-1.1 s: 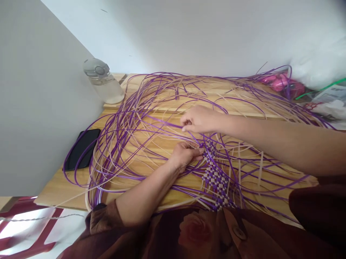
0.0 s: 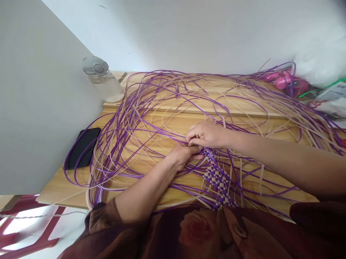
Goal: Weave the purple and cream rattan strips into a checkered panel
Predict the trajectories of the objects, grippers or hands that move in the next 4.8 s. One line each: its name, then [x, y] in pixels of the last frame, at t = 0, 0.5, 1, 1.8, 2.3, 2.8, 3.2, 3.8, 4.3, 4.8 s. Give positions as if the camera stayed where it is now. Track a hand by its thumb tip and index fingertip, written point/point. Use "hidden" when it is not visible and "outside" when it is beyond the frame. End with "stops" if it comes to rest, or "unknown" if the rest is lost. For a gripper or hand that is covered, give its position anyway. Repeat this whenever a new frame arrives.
purple and cream checkered woven panel: [216, 178] [216, 178] [216, 179] [213, 183] [211, 183] [212, 184] [215, 181] [214, 177] stops
left hand: [206, 148]/[201, 143] [206, 145]/[202, 146] [208, 144]/[203, 148] [203, 144]/[201, 149] [202, 144]/[200, 148] [208, 149]/[202, 153] [205, 141]/[202, 151] [208, 146]/[203, 149] [210, 153]/[204, 147] [210, 150]/[203, 146]
right hand: [191, 142]/[190, 147] [205, 145]/[202, 147] [203, 150]/[204, 151] [202, 165]/[198, 161] [200, 166]/[198, 167] [200, 163]/[200, 167] [206, 156]/[202, 156] [224, 124]/[229, 127] [211, 141]/[206, 140] [214, 146]/[216, 146]

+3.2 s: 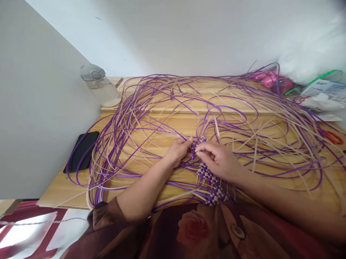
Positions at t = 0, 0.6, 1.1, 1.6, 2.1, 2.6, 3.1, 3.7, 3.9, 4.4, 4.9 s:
left hand: [198, 139]/[197, 148] [202, 143]/[198, 147] [203, 149]/[198, 144] [203, 146]/[198, 143] [204, 147]/[198, 143] [201, 146]/[200, 143] [202, 144]/[201, 146] [205, 145]/[202, 145] [205, 145]/[201, 145] [204, 143]/[201, 142] [204, 145]/[199, 142]
right hand: [200, 152]/[197, 152] [216, 122]/[221, 125] [204, 138]/[200, 138] [207, 142]/[210, 143] [208, 144]/[210, 148] [207, 134]/[202, 136] [199, 149]/[193, 136] [205, 138]/[196, 139] [195, 139]/[196, 142] [205, 136]/[208, 139] [200, 132]/[202, 132]

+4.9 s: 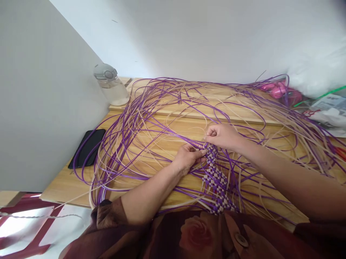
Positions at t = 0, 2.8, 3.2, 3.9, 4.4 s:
purple rattan strip: hidden hidden hidden [238, 159] [243, 195]
left hand: [213, 151]/[206, 148] [204, 147]/[204, 147] [207, 147]/[205, 148] [209, 148]/[205, 147] [209, 148]/[205, 148]

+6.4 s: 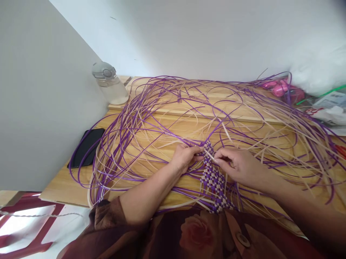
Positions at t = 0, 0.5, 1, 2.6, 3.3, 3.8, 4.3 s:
cream rattan strip: [215, 160] [206, 151] [207, 147] [216, 96] [168, 132] [173, 133] [209, 95]
right hand: [217, 160]/[218, 163] [211, 152]/[208, 152] [210, 147]/[206, 145] [210, 49]/[210, 62] [209, 144]/[208, 148] [207, 145]/[202, 145] [206, 1]/[200, 11]

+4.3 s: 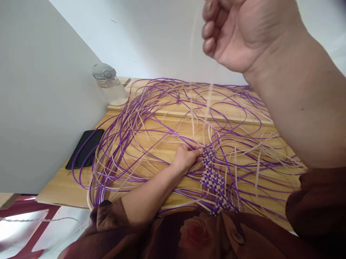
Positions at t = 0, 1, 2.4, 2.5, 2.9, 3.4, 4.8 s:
cream rattan strip: [210, 97] hidden [185, 139] [185, 139] [182, 132] [180, 134] [178, 135]
left hand: [208, 149]/[204, 150] [208, 148]/[203, 150] [205, 146]/[201, 147] [205, 146]/[201, 147] [207, 146]/[201, 148] [207, 146]/[201, 148] [202, 145]/[198, 148]

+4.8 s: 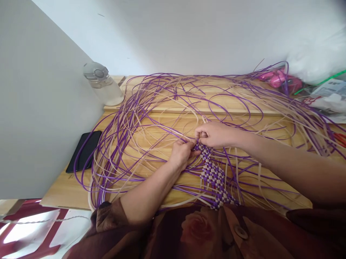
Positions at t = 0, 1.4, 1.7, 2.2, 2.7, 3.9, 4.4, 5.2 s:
cream rattan strip: [176, 132] hidden hidden hidden hidden hidden hidden [168, 98]
right hand: [203, 141]/[200, 143] [201, 152]/[199, 151] [203, 158]/[200, 157] [199, 152]/[198, 148] [201, 161]/[203, 163] [199, 156]/[201, 159] [209, 148]/[202, 144] [166, 103]/[168, 105]

